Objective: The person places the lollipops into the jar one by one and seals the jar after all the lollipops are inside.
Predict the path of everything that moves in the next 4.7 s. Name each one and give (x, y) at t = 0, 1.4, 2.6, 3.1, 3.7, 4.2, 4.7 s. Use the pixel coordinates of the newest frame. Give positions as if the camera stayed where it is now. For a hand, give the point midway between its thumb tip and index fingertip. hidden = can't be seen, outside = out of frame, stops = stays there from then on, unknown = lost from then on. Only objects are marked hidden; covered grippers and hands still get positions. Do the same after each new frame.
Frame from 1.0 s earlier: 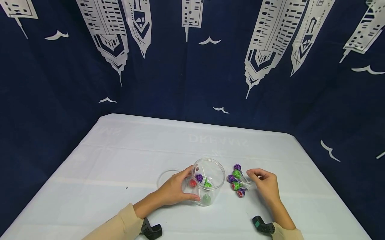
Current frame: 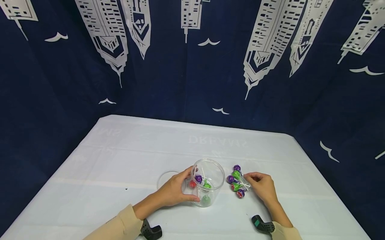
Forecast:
purple lollipop: (238, 169) (238, 170) (240, 163) (238, 161) (235, 159) (233, 161) (226, 167)
right hand: (250, 177) (250, 178) (251, 171) (250, 169) (249, 166) (247, 165) (240, 167)

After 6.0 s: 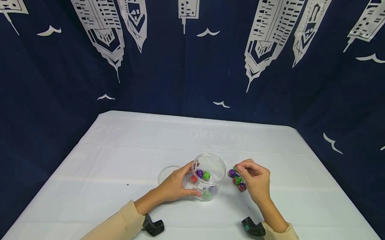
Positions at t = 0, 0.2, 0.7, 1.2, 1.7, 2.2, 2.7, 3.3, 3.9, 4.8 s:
purple lollipop: (232, 173) (232, 173) (232, 173) (232, 173) (232, 173) (232, 173) (233, 173) (234, 173) (234, 173) (237, 166)
right hand: (241, 166) (244, 167) (251, 167) (249, 172) (248, 177) (248, 179) (249, 180) (249, 179) (249, 178) (252, 172)

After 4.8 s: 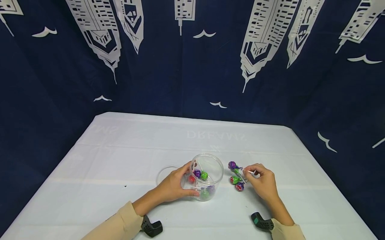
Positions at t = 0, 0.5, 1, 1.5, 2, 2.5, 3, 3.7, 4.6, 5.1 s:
purple lollipop: (234, 166) (234, 161) (234, 157) (229, 156) (224, 158) (218, 161) (215, 165) (212, 182) stops
right hand: (248, 171) (249, 167) (248, 162) (244, 161) (239, 162) (233, 162) (230, 164) (231, 165) (243, 167) (247, 167)

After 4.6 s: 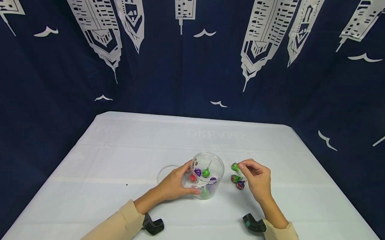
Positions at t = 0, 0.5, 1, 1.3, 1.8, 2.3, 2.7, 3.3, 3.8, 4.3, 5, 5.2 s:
green lollipop: (235, 167) (235, 167) (235, 167) (235, 167) (235, 167) (235, 167) (236, 168) (235, 168) (237, 166) (237, 163) (237, 157) (236, 156)
right hand: (243, 165) (248, 166) (246, 169) (246, 170) (246, 171) (245, 173) (245, 174) (246, 174) (248, 171) (248, 168) (247, 164) (247, 163)

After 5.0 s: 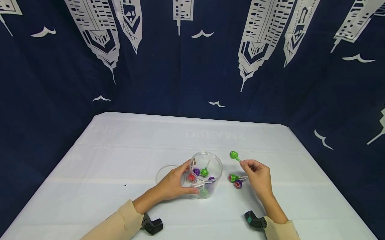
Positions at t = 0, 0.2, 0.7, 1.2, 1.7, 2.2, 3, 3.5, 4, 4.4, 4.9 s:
green lollipop: (235, 156) (234, 156) (232, 154) (231, 153) (228, 154) (221, 157) (194, 185) stops
right hand: (245, 163) (245, 163) (243, 160) (243, 159) (240, 159) (235, 161) (230, 159) (233, 161) (236, 164) (238, 166) (245, 167)

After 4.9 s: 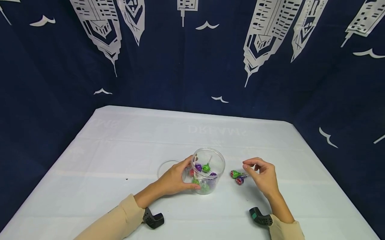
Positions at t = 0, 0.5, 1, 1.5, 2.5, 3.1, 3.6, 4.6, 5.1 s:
green and red lollipop: (235, 174) (235, 174) (235, 174) (236, 174) (236, 174) (238, 169) (238, 163) (237, 154) (231, 154)
right hand: (248, 164) (251, 168) (250, 172) (250, 174) (250, 175) (252, 170) (252, 166) (251, 157) (247, 156)

